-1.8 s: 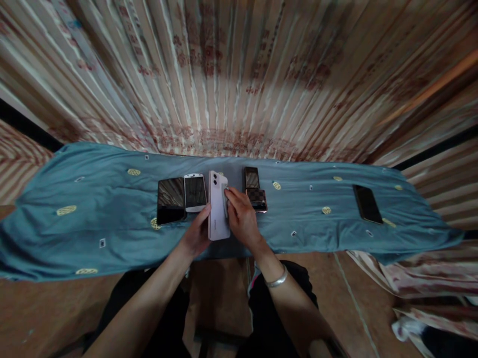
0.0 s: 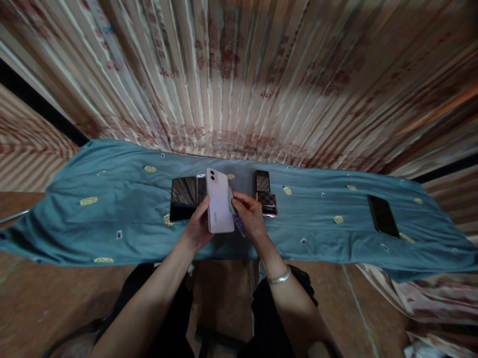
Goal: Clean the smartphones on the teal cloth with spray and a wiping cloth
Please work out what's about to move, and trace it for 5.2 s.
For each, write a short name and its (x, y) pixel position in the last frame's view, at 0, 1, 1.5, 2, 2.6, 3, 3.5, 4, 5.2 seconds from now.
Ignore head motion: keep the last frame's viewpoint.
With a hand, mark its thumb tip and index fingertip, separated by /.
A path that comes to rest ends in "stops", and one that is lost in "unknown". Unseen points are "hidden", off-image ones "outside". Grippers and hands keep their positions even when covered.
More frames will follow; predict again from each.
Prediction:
lilac smartphone: (220, 202) (222, 206) (212, 199) (208, 195) (228, 207) (236, 215) (238, 218) (242, 222) (237, 224)
small white wiping cloth: (235, 212) (238, 216) (237, 225) (231, 224) (234, 217) (238, 204) (239, 205) hidden (240, 204)
left hand: (211, 196)/(223, 192) (218, 202)/(226, 194) (209, 194)/(215, 192) (212, 192)/(214, 195) (231, 208)/(231, 209) (240, 216)/(241, 208) (241, 218)/(243, 213) (247, 226)/(247, 211) (239, 223)/(242, 218)
right hand: (230, 199)/(228, 194) (233, 208)/(231, 203) (234, 220)/(231, 215) (237, 224)/(226, 215) (239, 220)/(227, 208) (241, 212)/(232, 198) (243, 214)/(233, 199) (247, 205)/(239, 188) (244, 204)/(236, 191)

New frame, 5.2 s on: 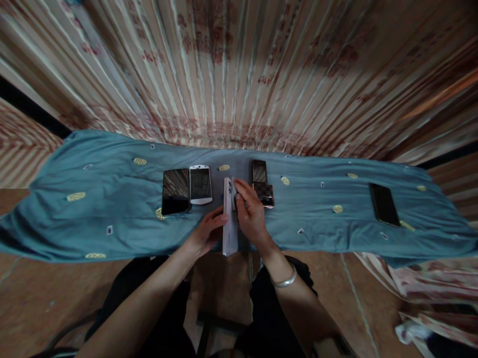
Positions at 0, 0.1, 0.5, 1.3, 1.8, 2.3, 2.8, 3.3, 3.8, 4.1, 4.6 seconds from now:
lilac smartphone: (230, 217) (229, 216) (227, 214) (224, 211) (225, 208) (226, 208) (213, 195) (212, 193) (211, 193) (214, 194) (225, 204)
small white wiping cloth: (234, 196) (233, 196) (232, 196) (227, 201) hidden hidden hidden (223, 222) (229, 218) (229, 216) (235, 209)
left hand: (231, 216)/(236, 210) (229, 214)/(234, 210) (226, 212)/(233, 210) (220, 205)/(227, 203) (223, 204)/(227, 201) (226, 202)/(228, 203) (216, 192)/(221, 195) (208, 188)/(218, 190) (205, 187)/(216, 187) (211, 191)/(218, 192) (224, 204)/(227, 204)
right hand: (238, 195)/(229, 182) (238, 196)/(228, 184) (237, 197)/(226, 187) (232, 202)/(221, 195) (230, 206)/(217, 195) (229, 206)/(217, 193) (223, 217)/(212, 209) (224, 224)/(216, 212) (232, 218)/(221, 208) (232, 215)/(221, 205) (238, 206)/(228, 196)

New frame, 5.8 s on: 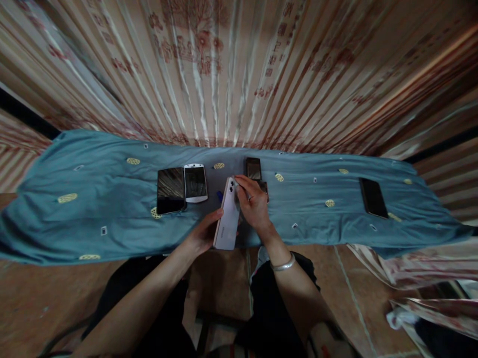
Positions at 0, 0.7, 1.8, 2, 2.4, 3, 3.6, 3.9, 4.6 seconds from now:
lilac smartphone: (227, 214) (225, 218) (227, 215) (226, 212) (225, 208) (220, 203) (216, 206) (209, 199) (201, 192)
small white wiping cloth: (237, 194) (225, 199) (239, 196) (239, 196) (236, 197) (233, 206) (229, 210) (229, 220) (225, 221)
left hand: (227, 209)/(235, 213) (224, 208)/(229, 210) (228, 211)/(235, 214) (226, 208)/(234, 211) (224, 207)/(232, 207) (217, 199)/(227, 195) (214, 202)/(221, 202) (204, 193)/(218, 192) (199, 185)/(203, 185)
right hand: (239, 187)/(230, 179) (232, 199)/(219, 193) (241, 190)/(232, 180) (242, 190)/(234, 181) (237, 191)/(231, 184) (230, 196)/(225, 192) (225, 202)/(222, 196) (223, 207)/(219, 202) (229, 216)/(221, 207)

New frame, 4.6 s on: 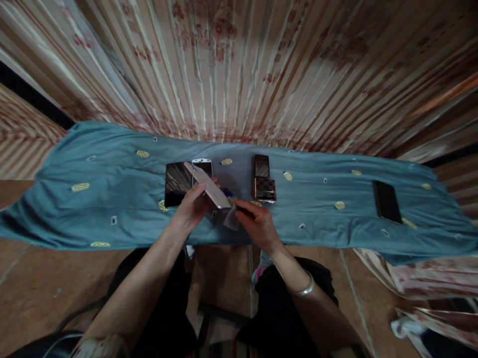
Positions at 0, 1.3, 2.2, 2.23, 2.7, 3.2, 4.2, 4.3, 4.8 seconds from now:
lilac smartphone: (208, 187) (226, 202) (229, 203) (228, 202) (222, 193) (224, 196) (236, 211) (234, 210) (228, 202)
left hand: (207, 180)/(211, 180) (230, 203)/(231, 195) (229, 199)/(231, 200) (229, 198)/(230, 199) (220, 190)/(226, 193) (219, 191)/(224, 192) (232, 208)/(237, 212) (230, 207)/(237, 210) (224, 197)/(230, 195)
right hand: (236, 213)/(228, 203) (234, 207)/(223, 195) (233, 207)/(220, 194) (232, 209)/(220, 195) (227, 219)/(215, 207) (232, 210)/(222, 199) (244, 185)/(234, 176) (244, 185)/(235, 176) (239, 192)/(229, 183)

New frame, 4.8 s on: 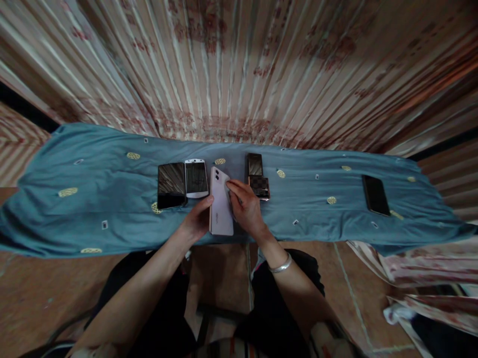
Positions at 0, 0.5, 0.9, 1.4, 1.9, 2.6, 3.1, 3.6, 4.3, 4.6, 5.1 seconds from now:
lilac smartphone: (221, 202) (219, 202) (221, 204) (220, 202) (225, 204) (219, 196) (216, 192) (211, 188) (217, 193) (224, 199) (236, 209)
small white wiping cloth: hidden hidden hidden hidden hidden hidden hidden (216, 216) (229, 211) (233, 203) (243, 196)
left hand: (217, 197)/(223, 195) (216, 194)/(220, 195) (219, 196)/(221, 196) (216, 192)/(221, 192) (222, 196)/(226, 195) (215, 189)/(220, 191) (214, 188)/(221, 190) (204, 180)/(218, 185) (211, 184)/(223, 184) (221, 193)/(227, 193) (236, 208)/(237, 211)
right hand: (232, 191)/(222, 183) (233, 191)/(223, 183) (233, 192)/(222, 184) (230, 198)/(217, 189) (229, 197)/(217, 187) (224, 207)/(210, 196) (221, 211)/(208, 200) (219, 218)/(209, 203) (232, 210)/(222, 198) (236, 202)/(226, 190) (245, 189)/(236, 180)

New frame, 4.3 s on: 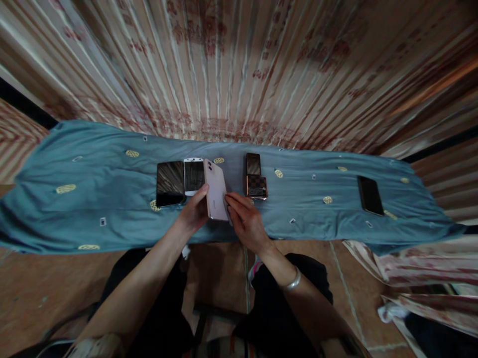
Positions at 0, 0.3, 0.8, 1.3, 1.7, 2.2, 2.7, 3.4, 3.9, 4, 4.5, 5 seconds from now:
lilac smartphone: (216, 191) (223, 197) (234, 207) (238, 206) (237, 194) (241, 178) (255, 176) (257, 174) (256, 175) (256, 175) (255, 176) (257, 172)
small white wiping cloth: (227, 209) (231, 201) (241, 194) (245, 191) (249, 196) (246, 212) (269, 216) (267, 204) (263, 204) (263, 203) (263, 205) (254, 197)
left hand: (210, 183)/(221, 182) (220, 191)/(226, 191) (234, 206)/(235, 209) (237, 204)/(241, 206) (235, 191)/(239, 197) (249, 184)/(243, 177) (248, 173)/(244, 172) (251, 172)/(246, 168) (252, 173)/(246, 168) (251, 173)/(246, 168) (253, 174)/(247, 168) (253, 187)/(249, 181)
right hand: (230, 208)/(220, 196) (234, 200)/(225, 189) (243, 188)/(235, 179) (247, 187)/(241, 178) (254, 191)/(248, 182) (244, 206)/(241, 192) (264, 194)/(259, 188) (267, 185)/(263, 182) (265, 185)/(261, 182) (265, 184)/(260, 182) (265, 185)/(259, 184) (262, 180)/(256, 176)

